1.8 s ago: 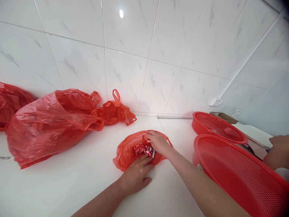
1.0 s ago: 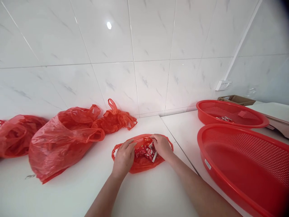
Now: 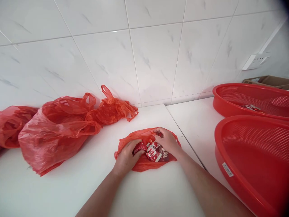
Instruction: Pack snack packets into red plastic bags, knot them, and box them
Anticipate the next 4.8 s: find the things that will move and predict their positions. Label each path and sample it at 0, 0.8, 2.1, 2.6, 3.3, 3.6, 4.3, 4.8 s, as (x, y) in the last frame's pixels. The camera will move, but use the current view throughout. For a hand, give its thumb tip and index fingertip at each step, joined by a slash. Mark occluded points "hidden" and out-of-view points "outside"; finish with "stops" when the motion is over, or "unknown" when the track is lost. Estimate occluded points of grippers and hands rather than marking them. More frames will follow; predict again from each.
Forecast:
small red plastic bag: (147, 150) (146, 150) (144, 157) (146, 160) (148, 161) stops
red snack packet with green dots: (140, 148) (139, 149) hidden hidden (141, 160) stops
small dark maroon snack packet: (165, 154) (165, 154) (165, 154) (165, 154) (165, 154) (165, 163) (148, 144) (155, 143)
small orange candy packet: hidden hidden hidden hidden (143, 147) (139, 144) (136, 141) (136, 140)
left hand: (142, 150)/(142, 141) (138, 148)/(142, 140) (148, 160)/(150, 153) (145, 154)/(149, 151) (143, 149)/(145, 148) (140, 145)/(141, 144) (136, 143)/(138, 139) (136, 141)/(137, 140)
right hand: (157, 136)/(153, 133) (154, 136)/(150, 133) (159, 140)/(155, 139) (159, 140)/(156, 141) (161, 145)/(166, 150) (166, 165)/(164, 156) (156, 143)/(150, 141) (161, 141)/(158, 135)

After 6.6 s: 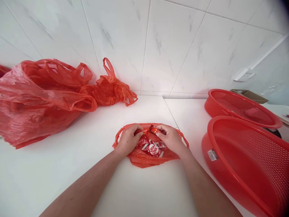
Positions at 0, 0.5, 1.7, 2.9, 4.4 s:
small orange candy packet with yellow lettering: (155, 130) (154, 130) (156, 133) (153, 130) (148, 134)
left hand: (141, 132)/(143, 132) (140, 133)/(143, 129) (142, 132)/(146, 129) (139, 129)/(140, 127) (138, 130)/(142, 125)
right hand: (158, 133)/(154, 130) (158, 133)/(155, 133) (159, 130)/(160, 133) (159, 129)/(159, 128) (159, 133)/(155, 126)

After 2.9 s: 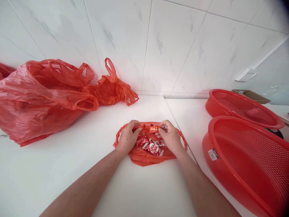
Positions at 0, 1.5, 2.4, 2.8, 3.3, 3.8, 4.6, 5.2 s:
small orange candy packet with yellow lettering: (154, 129) (149, 132) stops
small red and white candy packet: (160, 143) (160, 143) (160, 143) (156, 140) (158, 136) (158, 134) (158, 136) (154, 135)
right hand: (159, 128)/(160, 128) (160, 133)/(156, 125) (160, 129)/(157, 127) (160, 140)/(157, 139) (160, 140)/(160, 137) (161, 136)/(162, 136) (161, 136)/(161, 138) (154, 140)/(159, 142)

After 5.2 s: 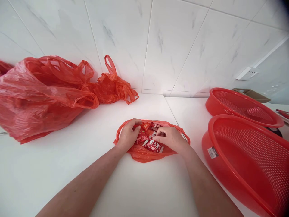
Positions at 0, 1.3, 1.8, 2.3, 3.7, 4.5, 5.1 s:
red snack packet with green dots: (143, 138) (143, 138) (142, 137) (145, 130) (146, 139) (149, 140) (147, 142)
left hand: (139, 127)/(142, 123) (138, 126)/(142, 123) (137, 123)/(141, 122) (149, 133)/(146, 134) (153, 140)/(152, 134) (149, 135)/(154, 128) (149, 135)/(148, 128)
right hand: (154, 138)/(158, 140) (153, 144)/(159, 141) (148, 134)/(143, 136) (154, 128)/(149, 131) (155, 129)/(149, 127) (155, 125)/(154, 130) (155, 128)/(153, 129)

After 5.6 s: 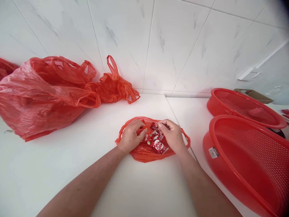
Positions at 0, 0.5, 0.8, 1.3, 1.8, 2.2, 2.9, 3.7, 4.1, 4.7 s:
small dark maroon snack packet: (155, 126) (157, 126) (157, 126) (157, 126) (157, 126) (157, 126) (157, 126) (157, 127) (158, 126) (161, 123)
small red and white candy packet: (156, 136) (156, 134) (158, 130) (159, 130) (157, 132) stops
left hand: (145, 129)/(146, 129) (141, 128)/(141, 131) (142, 126)/(143, 127) (141, 127)/(145, 127) (143, 130)/(148, 123) (140, 128)/(147, 123) (145, 130)/(149, 130) (145, 130)/(149, 130) (139, 127)/(145, 124) (136, 128)/(144, 122)
right hand: (160, 124)/(158, 126) (161, 135)/(160, 138) (160, 134)/(162, 134) (161, 130)/(160, 133) (159, 130)/(157, 130) (157, 145)/(166, 145) (161, 139)/(167, 138) (159, 129)/(155, 125) (161, 127)/(158, 127) (164, 124)/(162, 122)

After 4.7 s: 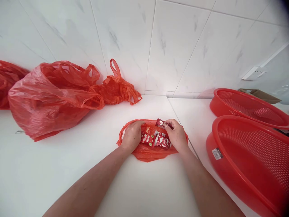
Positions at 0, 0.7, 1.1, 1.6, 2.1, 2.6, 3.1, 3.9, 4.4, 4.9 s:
left hand: (138, 128)/(145, 123) (138, 130)/(143, 125) (138, 129)/(143, 126) (138, 130)/(143, 127) (137, 129)/(141, 130) (137, 129)/(142, 125) (138, 127)/(143, 123) (150, 133)/(147, 138) (149, 133)/(153, 132) (149, 132)/(153, 128)
right hand: (166, 125)/(164, 123) (166, 126)/(163, 124) (170, 126)/(164, 125) (163, 127)/(157, 124) (156, 130)/(156, 132) (156, 132)/(157, 135) (158, 132)/(159, 133) (160, 131)/(160, 133) (157, 130)/(155, 127) (156, 131)/(155, 130)

